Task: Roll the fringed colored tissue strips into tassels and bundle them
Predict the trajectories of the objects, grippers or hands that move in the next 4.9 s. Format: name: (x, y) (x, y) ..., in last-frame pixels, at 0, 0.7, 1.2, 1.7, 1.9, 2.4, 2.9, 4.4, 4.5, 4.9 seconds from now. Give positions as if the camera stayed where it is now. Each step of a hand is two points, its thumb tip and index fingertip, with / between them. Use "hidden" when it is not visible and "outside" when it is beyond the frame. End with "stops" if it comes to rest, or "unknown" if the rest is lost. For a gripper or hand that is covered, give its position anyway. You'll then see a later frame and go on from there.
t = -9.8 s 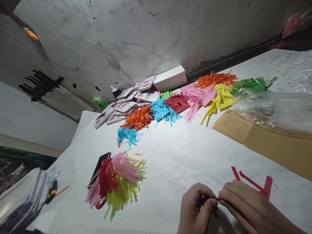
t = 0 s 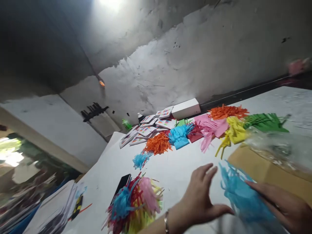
blue fringed tissue strip: (246, 198) outside (276, 225) (247, 233) outside (247, 227) (243, 221) (248, 231) (247, 232) outside
left hand: (234, 219)/(218, 167) (256, 233)/(236, 193) outside (189, 219)/(187, 205) outside/(220, 233) outside (219, 214)/(220, 222) (225, 228)/outside (228, 231)/outside outside
right hand: (259, 197)/(249, 186) outside/(270, 214) (303, 201)/(274, 186) outside/(248, 228) outside/(245, 233) outside (252, 204)/(255, 211) unknown

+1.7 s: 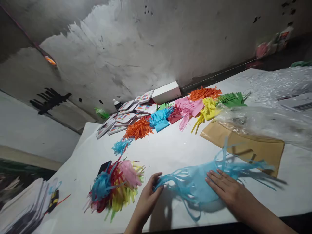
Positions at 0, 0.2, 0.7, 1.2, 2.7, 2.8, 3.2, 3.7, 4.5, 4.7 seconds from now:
blue fringed tissue strip: (205, 184) (203, 187) (206, 180) (204, 177) (206, 183) (206, 183) (206, 188) (209, 185) (205, 184) (205, 189)
left hand: (163, 185)/(162, 176) (188, 209)/(185, 188) (194, 193)/(199, 194) (189, 176)/(189, 182) (191, 185)/(195, 191) (192, 186)/(196, 194) (195, 193)/(200, 196) (190, 184)/(192, 191) (198, 187)/(204, 190) (198, 188)/(202, 193)
right hand: (223, 186)/(206, 180) (219, 191)/(204, 184) (217, 187)/(215, 191) (211, 164)/(213, 168) unknown

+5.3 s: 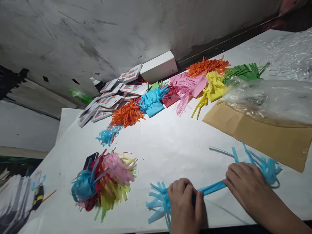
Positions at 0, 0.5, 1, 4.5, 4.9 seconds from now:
left hand: (194, 191)/(197, 197) (199, 191)/(207, 193) (203, 188)/(207, 193) unknown
right hand: (228, 176)/(228, 182) (222, 187)/(217, 193) (223, 188)/(214, 195) unknown

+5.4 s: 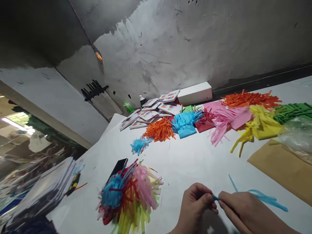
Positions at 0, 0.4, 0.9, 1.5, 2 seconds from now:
blue fringed tissue strip: (219, 200) (223, 210) (226, 213) (224, 209) (224, 212)
left hand: (213, 196)/(210, 195) (218, 206)/(215, 206) (216, 209)/(216, 210) (220, 207)/(221, 207) (221, 208)/(219, 210)
right hand: (222, 202)/(225, 216) (226, 214)/(235, 228) (226, 213)/(239, 227) (225, 210)/(232, 225) (223, 211)/(229, 226)

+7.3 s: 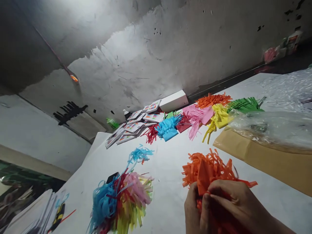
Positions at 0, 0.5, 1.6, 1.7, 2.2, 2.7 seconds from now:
left hand: (206, 193)/(210, 190) (202, 192)/(210, 187) (206, 191)/(214, 196) (205, 192)/(214, 192) (205, 193)/(203, 184) (207, 191)/(211, 191)
right hand: (210, 194)/(210, 201) (217, 197)/(206, 187) (213, 187)/(217, 197) (216, 177)/(214, 186) (215, 176)/(212, 186) (218, 180)/(210, 186)

